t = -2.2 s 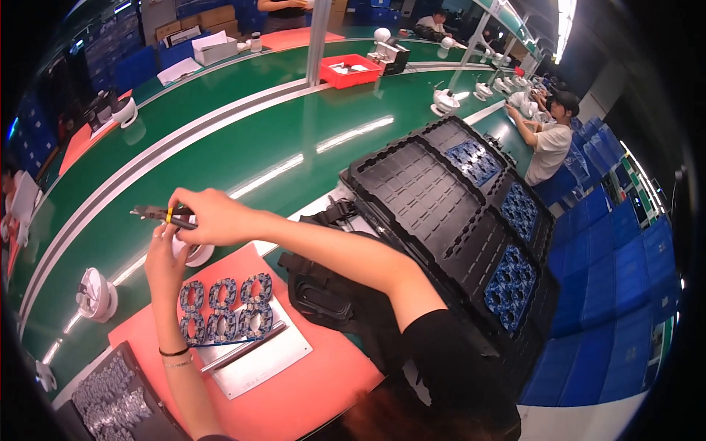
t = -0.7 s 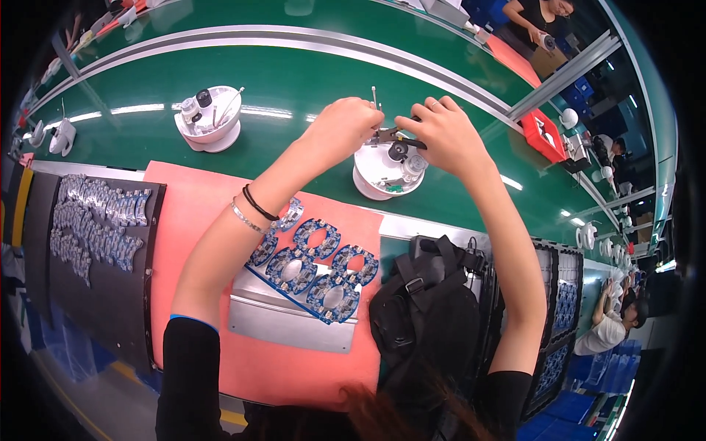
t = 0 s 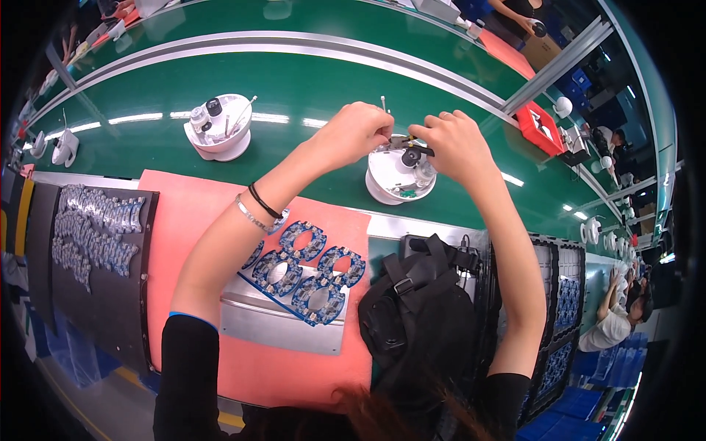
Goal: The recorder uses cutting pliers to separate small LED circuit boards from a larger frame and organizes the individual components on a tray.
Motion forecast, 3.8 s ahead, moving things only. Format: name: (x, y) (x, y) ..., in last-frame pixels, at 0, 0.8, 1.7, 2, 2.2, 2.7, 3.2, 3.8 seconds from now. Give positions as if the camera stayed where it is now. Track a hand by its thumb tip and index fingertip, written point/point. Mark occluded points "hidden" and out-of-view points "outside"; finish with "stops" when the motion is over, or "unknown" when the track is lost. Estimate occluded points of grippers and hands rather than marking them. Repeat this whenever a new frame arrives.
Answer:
black and yellow cutting pliers: (409, 141) (407, 113) (363, 118) (363, 126) (364, 135) (379, 147) (396, 149) (513, 89)
left hand: (386, 139)/(383, 133) (217, 95)/(214, 96) (296, 116)/(294, 114) (309, 125)/(309, 116) (321, 116)/(322, 116) (345, 126)/(340, 125) (366, 136)/(361, 135) unknown
right hand: (434, 146)/(421, 135) (434, 124)/(419, 101) (391, 128)/(373, 106) (385, 139)/(371, 115) (384, 145)/(372, 123) (392, 163)/(389, 139) (415, 161)/(403, 141) (513, 110)/(514, 74)

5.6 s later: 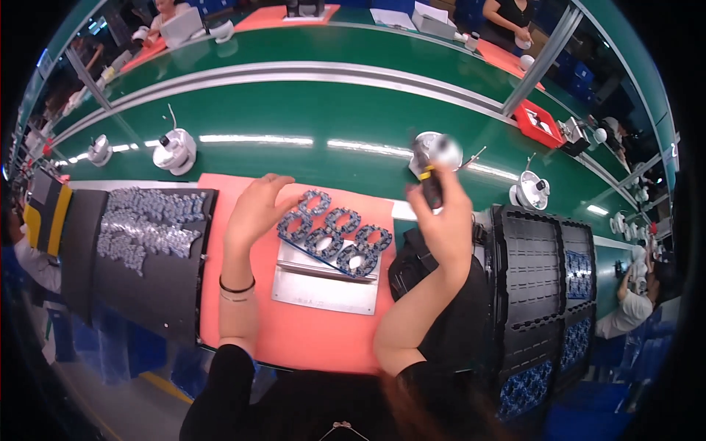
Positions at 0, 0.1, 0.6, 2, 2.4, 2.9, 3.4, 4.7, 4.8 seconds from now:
black and yellow cutting pliers: (427, 176) (399, 197) (389, 191) (392, 253) (385, 252) (400, 200) (426, 206) (408, 136) (412, 144)
blue figure-eight LED circuit board: (333, 233) (333, 233) (345, 223) (316, 250) (319, 248) (337, 247) (329, 246) (322, 240) (322, 240)
blue figure-eight LED circuit board: (304, 215) (312, 213) (318, 200) (269, 236) (271, 234) (274, 226) (279, 216) (287, 237) (289, 235)
left hand: (302, 189)/(297, 175) (320, 202)/(310, 187) (327, 204)/(317, 155) (279, 239)/(259, 227) (276, 242)/(259, 225) (338, 227)/(343, 202) (330, 208)/(313, 211) (307, 211)/(308, 199) (302, 213)/(303, 199)
right hand: (415, 191)/(430, 168) (394, 216)/(402, 197) (383, 208)/(398, 195) (376, 266)/(358, 240) (372, 268)/(351, 240) (402, 220)/(407, 181) (384, 214)/(397, 179) (401, 144)/(408, 129) (405, 147)/(412, 133)

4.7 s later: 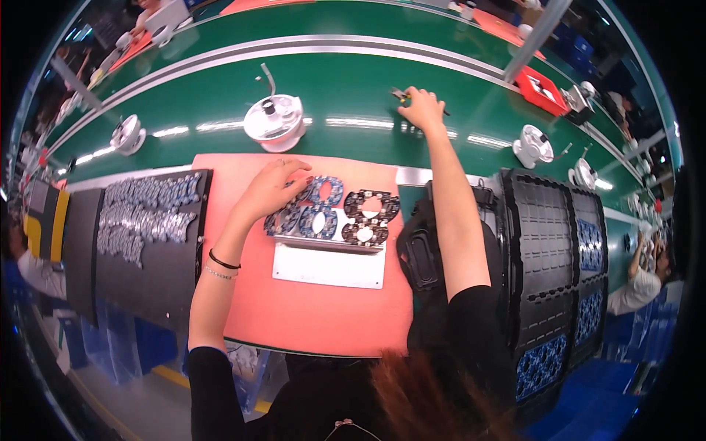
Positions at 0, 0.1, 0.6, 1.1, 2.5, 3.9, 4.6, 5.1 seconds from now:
black and yellow cutting pliers: (409, 99) (414, 108) (557, 157) stops
blue figure-eight LED circuit board: (368, 217) (368, 217) (368, 217) (370, 228) hidden (371, 190) (375, 192) (387, 179)
blue figure-eight LED circuit board: (287, 212) (289, 208) (279, 208) (282, 192) (292, 184) (289, 191) stops
left hand: (306, 181)/(306, 169) (301, 184)/(301, 169) (304, 199)/(306, 172) (299, 179)/(295, 157) (317, 236)/(324, 227) (299, 232)/(293, 220) (193, 296)/(198, 315) (225, 378)/(234, 382)
right hand: (402, 108)/(408, 93) (406, 111)/(412, 97) (356, 164)/(346, 141) (340, 184)/(353, 173) (328, 225)/(352, 217) (375, 150)/(383, 150) (392, 160)/(389, 151) (408, 140)/(406, 137)

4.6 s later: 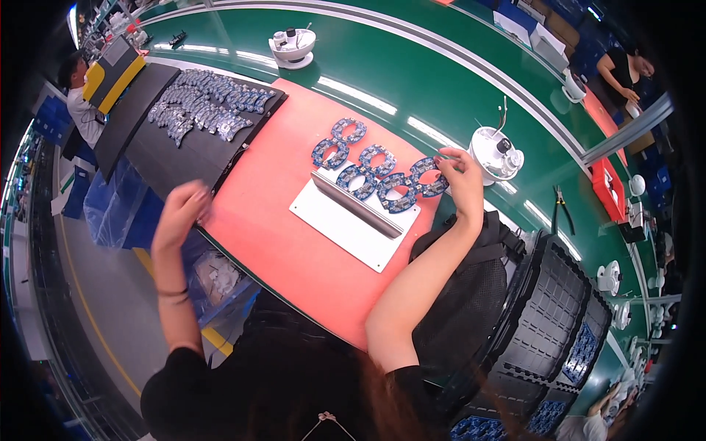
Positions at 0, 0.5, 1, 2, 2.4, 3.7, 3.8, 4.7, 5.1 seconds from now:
blue figure-eight LED circuit board: (411, 184) (427, 170) (412, 178) (342, 143) (373, 171) (356, 119) (310, 134) (186, 165) (181, 166)
left hand: (204, 189)/(200, 209) (194, 291)/(200, 298) (119, 245)/(159, 201) (291, 123)/(327, 152) (347, 146)/(372, 182) (208, 100)/(206, 108) (184, 141)/(182, 152) (184, 161)/(184, 150) (181, 170)/(182, 157)
right hand: (440, 161)/(441, 152) (458, 142)/(458, 139) (418, 148)/(434, 138) (380, 134)/(368, 157) (399, 147)/(383, 158) (345, 106)/(351, 127) (291, 127)/(311, 137) (192, 187)/(200, 170) (180, 199)/(183, 180)

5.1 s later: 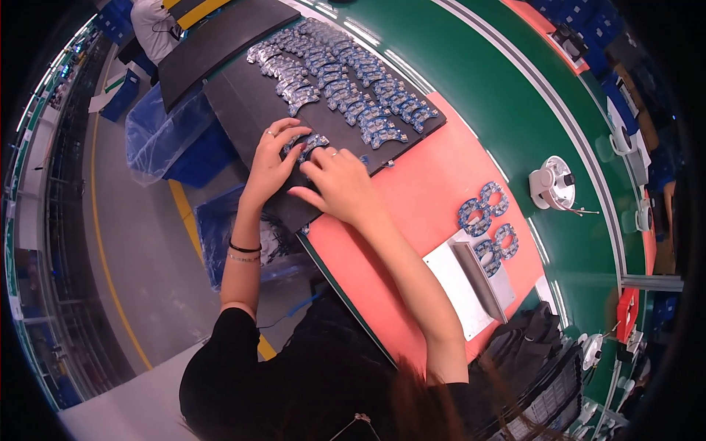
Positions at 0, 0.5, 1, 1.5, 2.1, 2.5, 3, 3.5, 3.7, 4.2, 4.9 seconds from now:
blue figure-eight LED circuit board: (308, 147) (325, 164) (325, 155) (323, 149) (327, 127) (323, 120) (321, 117) (321, 117) (334, 119) (332, 133) (332, 133)
blue figure-eight LED circuit board: (496, 249) (496, 249) (496, 249) (496, 249) (496, 249) (496, 249) (496, 249) (496, 249) (489, 241) (526, 261) (589, 304)
left hand: (301, 147)/(308, 131) (313, 163)/(318, 140) (317, 153)/(329, 131) (316, 149)/(321, 127) (332, 140)/(317, 112) (326, 128)/(312, 105) (322, 124)/(312, 102) (319, 118)/(314, 98) (332, 116)/(331, 89) (556, 241)/(576, 224) (563, 277)/(572, 253)
right hand: (296, 190)/(309, 168) (344, 176)/(340, 154) (348, 180)/(344, 173) (344, 183)/(339, 169) (490, 205)/(492, 189) (550, 229)/(555, 216) (560, 240)/(562, 227) (528, 233)/(533, 227) (501, 234)/(512, 223) (526, 244)/(535, 236) (578, 280)/(563, 273)

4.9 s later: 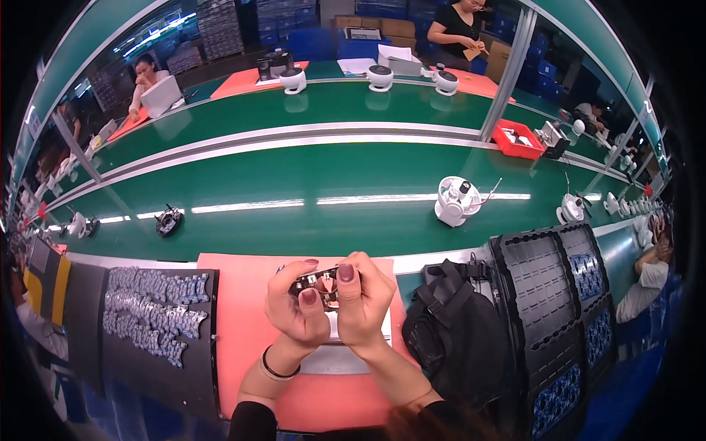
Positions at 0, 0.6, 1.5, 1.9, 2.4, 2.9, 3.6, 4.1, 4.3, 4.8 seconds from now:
blue figure-eight LED circuit board: (320, 287) (325, 305) (316, 292) (323, 298) (246, 322) (197, 363) (192, 354) (192, 356) (192, 364) (181, 367)
left hand: (309, 289)/(300, 262) (250, 303)/(302, 300) (261, 272)/(282, 257) (186, 325)/(182, 301) (113, 379)/(122, 381) (181, 352)/(175, 361) (182, 357)/(176, 355) (177, 355)/(173, 353) (176, 357)/(172, 355) (160, 365)/(162, 364)
right hand: (334, 266)/(335, 273) (314, 307)/(327, 296) (328, 279)/(311, 284) (292, 284)/(291, 293) (256, 304)/(258, 293) (224, 349)/(227, 336) (224, 341)/(226, 329) (221, 348)/(223, 336) (210, 362)/(211, 350) (192, 370)/(189, 354)

